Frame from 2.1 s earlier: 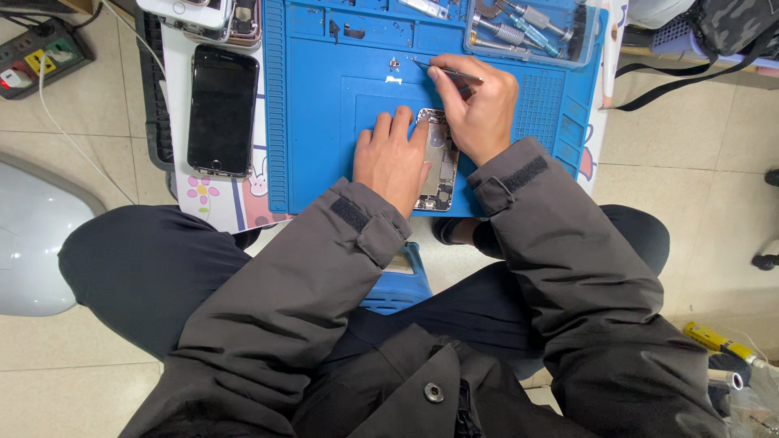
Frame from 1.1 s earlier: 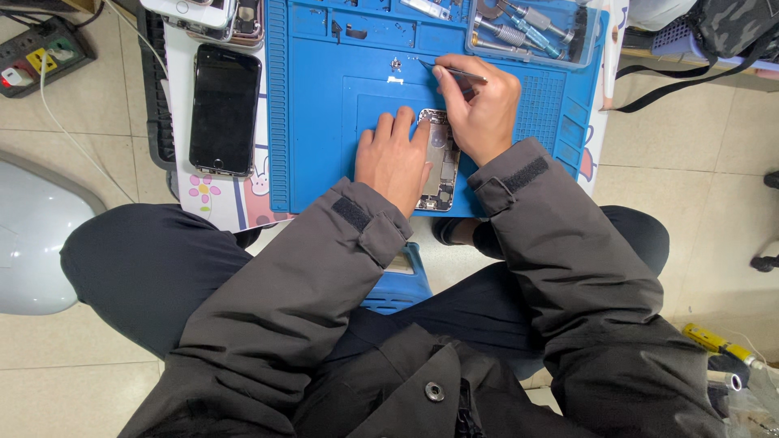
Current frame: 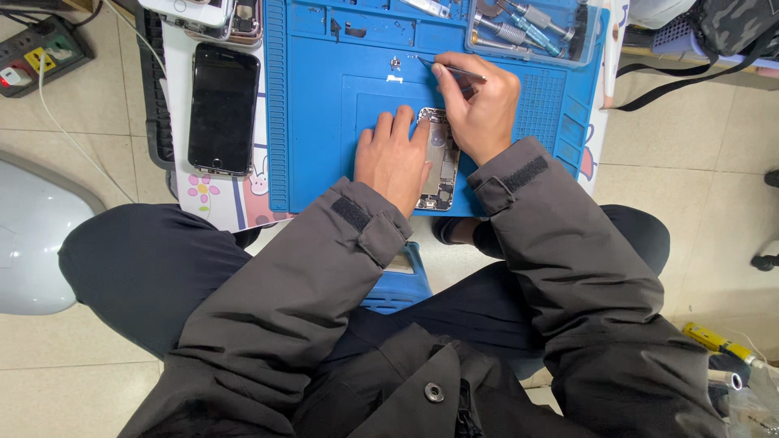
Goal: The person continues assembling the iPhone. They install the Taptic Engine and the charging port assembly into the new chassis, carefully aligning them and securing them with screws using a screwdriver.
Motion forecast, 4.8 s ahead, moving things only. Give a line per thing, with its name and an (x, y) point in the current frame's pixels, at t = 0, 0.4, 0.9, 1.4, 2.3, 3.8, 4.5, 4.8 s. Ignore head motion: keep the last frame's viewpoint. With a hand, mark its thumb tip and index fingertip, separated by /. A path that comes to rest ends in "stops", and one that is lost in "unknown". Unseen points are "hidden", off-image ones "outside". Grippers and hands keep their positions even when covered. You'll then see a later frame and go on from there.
curved metal tweezers: (453, 69) (453, 70) (452, 70) (452, 71) (457, 70) (507, 122) (501, 129) (501, 130)
left hand: (428, 165)/(424, 126) (428, 165)/(424, 123) (428, 166)/(424, 125) (428, 165)/(424, 123) (429, 166)/(424, 124) (435, 162)/(428, 121) (452, 207)/(462, 136) (447, 194)/(447, 123)
right hand: (438, 69)/(437, 58) (438, 69)/(436, 58) (437, 68)/(437, 58) (436, 69)/(435, 59) (440, 69)/(440, 59) (503, 128)/(512, 116) (503, 134)/(502, 109) (502, 137)/(497, 122)

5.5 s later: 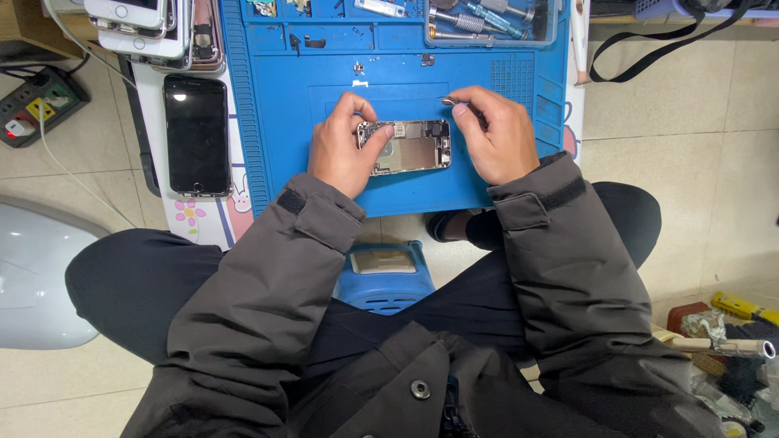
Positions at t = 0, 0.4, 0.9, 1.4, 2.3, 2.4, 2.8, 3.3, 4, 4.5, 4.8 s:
curved metal tweezers: (469, 109) (455, 117) (438, 122) (436, 123) (434, 120) (434, 122) (432, 132) (435, 131) (432, 127) (434, 122) (435, 118)
left hand: (385, 134)/(372, 122) (385, 144)/(382, 122) (382, 138)/(381, 124) (382, 137)/(387, 124) (388, 139)/(388, 121) (388, 138)/(388, 121) (388, 140)/(387, 121) (389, 140)/(388, 121) (390, 139)/(387, 115) stops
right hand: (462, 105)/(447, 103) (433, 110)/(425, 115) (419, 114)/(413, 121) (418, 114)/(411, 120) (412, 111)/(410, 118) (412, 113)/(411, 122) (409, 123)/(416, 130) (414, 118)/(419, 125) (408, 115)/(413, 121) (410, 110)/(417, 118) (411, 102)/(420, 114)

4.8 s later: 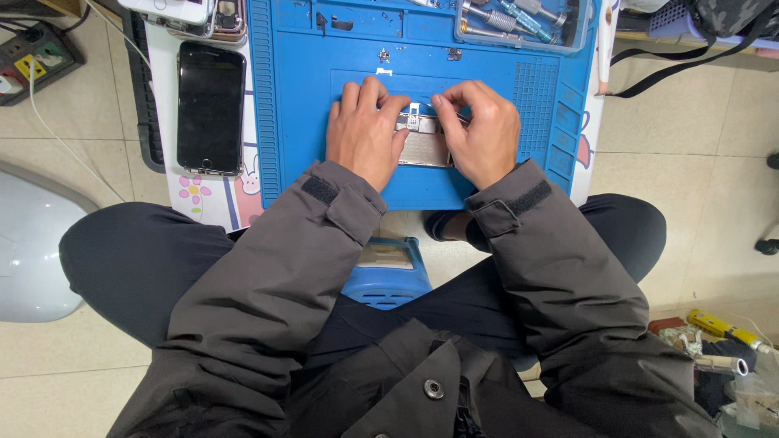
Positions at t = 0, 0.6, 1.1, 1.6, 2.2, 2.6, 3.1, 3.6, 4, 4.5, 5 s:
curved metal tweezers: (458, 114) (455, 116) (450, 117) (589, 76) (605, 94) (567, 84) (536, 95) (529, 112) stops
small silver SIM tray: (414, 111) (414, 111) (417, 105) (558, 52) (573, 69) hidden hidden hidden hidden hidden (573, 68)
blue precision screwdriver: (526, 19) (526, 19) (526, 19) (526, 19) (526, 19) (526, 19) (526, 19) (526, 19) (527, 15) (518, 72) (484, 84)
left hand: (407, 133)/(404, 103) (407, 133)/(404, 103) (407, 133)/(406, 101) (404, 131)/(413, 116) (405, 136)/(412, 115) (408, 133)/(411, 112) (404, 127)/(413, 112) (399, 116)/(412, 112) (404, 125)/(410, 119) stops
right hand: (437, 96)/(443, 109) (451, 104)/(451, 110) (444, 100)/(441, 101) (595, 60)/(591, 55) (605, 79)/(603, 78) (552, 79)/(553, 68) (535, 72)/(547, 71) (542, 16)/(547, 16) (534, 21)/(542, 14) (520, 55)/(522, 57) (468, 88)/(468, 84)

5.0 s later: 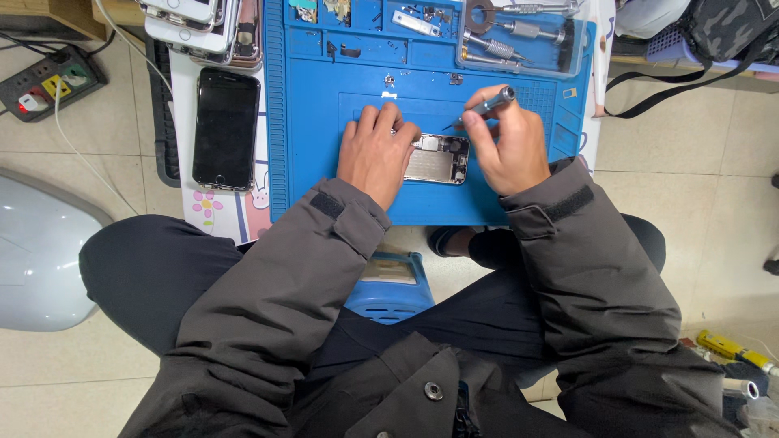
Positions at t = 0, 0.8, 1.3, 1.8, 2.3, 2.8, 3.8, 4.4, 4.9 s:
blue precision screwdriver: (482, 108) (456, 124) (450, 121) (444, 128) (429, 133) (428, 132) (437, 135) (440, 134) (452, 128)
right hand: (468, 111)/(468, 107) (446, 129)/(445, 121) (440, 127)/(440, 118) (435, 131)/(432, 125) (428, 101)/(429, 89) (427, 112)/(430, 106) (446, 120)/(438, 110) (435, 123)/(444, 118) (452, 131)/(443, 125)

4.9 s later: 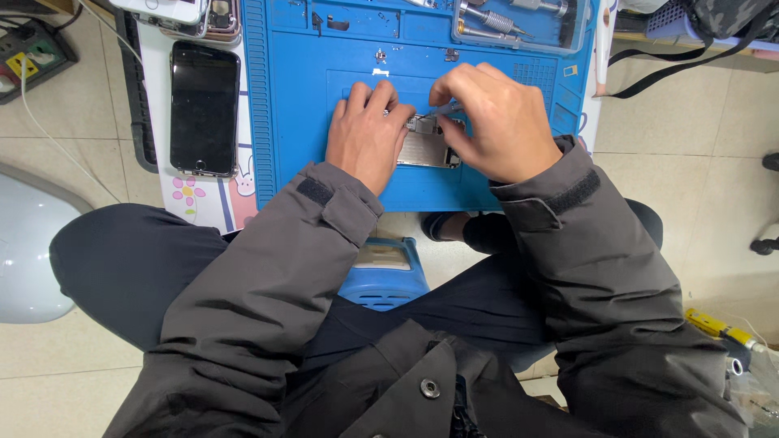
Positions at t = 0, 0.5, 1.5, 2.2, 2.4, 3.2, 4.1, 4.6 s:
blue precision screwdriver: (449, 108) (452, 108) (450, 115) (452, 112) (455, 109) (455, 108) (457, 106) (500, 97)
left hand: (405, 127)/(407, 116) (405, 126)/(409, 113) (403, 123)/(407, 115) (402, 123)/(408, 113) (404, 122)/(408, 112) (402, 122)/(406, 116) (402, 123)/(408, 113) (420, 114)/(420, 103)
right hand: (448, 112)/(439, 105) (434, 112)/(447, 101) (457, 115)/(440, 114) (450, 108)/(446, 112) (451, 105)/(448, 111) (448, 108)/(444, 95) (444, 111)/(451, 97) (484, 82)/(506, 83)

